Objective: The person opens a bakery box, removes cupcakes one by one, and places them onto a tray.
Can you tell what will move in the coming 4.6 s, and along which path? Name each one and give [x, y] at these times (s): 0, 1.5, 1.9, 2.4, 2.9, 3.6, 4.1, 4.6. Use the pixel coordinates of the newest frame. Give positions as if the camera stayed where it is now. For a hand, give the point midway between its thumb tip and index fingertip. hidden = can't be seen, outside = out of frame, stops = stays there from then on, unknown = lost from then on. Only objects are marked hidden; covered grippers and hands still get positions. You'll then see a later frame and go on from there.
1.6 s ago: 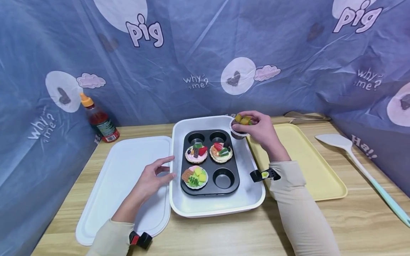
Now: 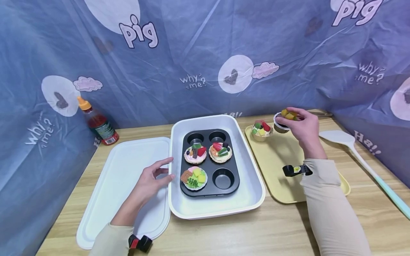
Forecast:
chocolate cupcake with yellow fruit: [283, 122] [288, 129] [288, 130] [285, 132] stops
right hand: [288, 113] [295, 120] [295, 121] [299, 116] [279, 108] [223, 113] [200, 124] [196, 133]

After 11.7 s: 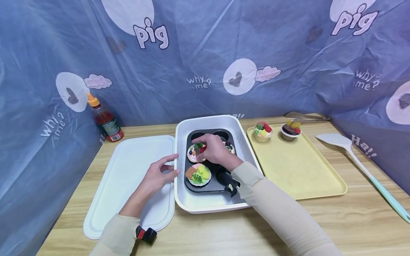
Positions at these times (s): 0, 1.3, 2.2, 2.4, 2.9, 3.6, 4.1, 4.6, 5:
pink frosted fruit cupcake: [197, 152] [197, 152] [196, 149] [196, 149] [197, 149] [205, 144] [209, 143] [228, 133] [257, 131]
right hand: [197, 152] [197, 152] [196, 149] [196, 148] [197, 145] [205, 139] [212, 136] [233, 127] [262, 124]

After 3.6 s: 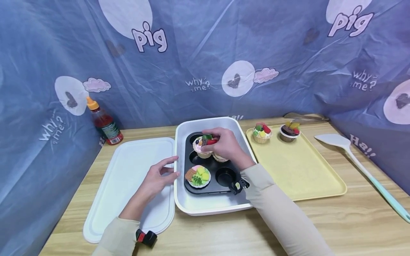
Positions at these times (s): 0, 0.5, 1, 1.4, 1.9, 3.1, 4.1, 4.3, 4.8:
pink frosted fruit cupcake: [204, 146] [208, 144] [226, 133] [256, 130] [266, 135] [270, 148] stops
right hand: [205, 141] [211, 138] [232, 128] [261, 125] [272, 131] [275, 144] [275, 146] [275, 145] [277, 135]

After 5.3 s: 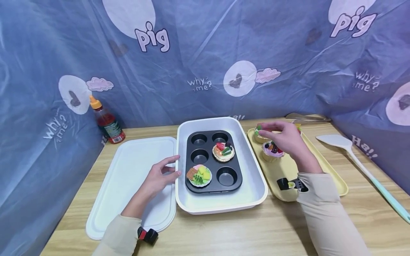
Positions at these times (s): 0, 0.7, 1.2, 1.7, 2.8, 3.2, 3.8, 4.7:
right hand: [264, 129] [254, 129] [241, 131] [227, 133] [223, 145] [223, 148] stops

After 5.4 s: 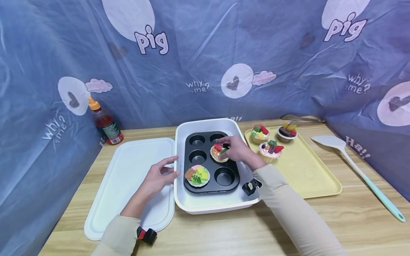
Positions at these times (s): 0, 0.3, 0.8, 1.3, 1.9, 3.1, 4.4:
cream frosted strawberry cupcake: [220, 152] [220, 152] [220, 152] [220, 149] [224, 144] [290, 135] [296, 145]
right hand: [222, 151] [222, 151] [222, 151] [222, 146] [228, 140] [296, 129] [302, 141]

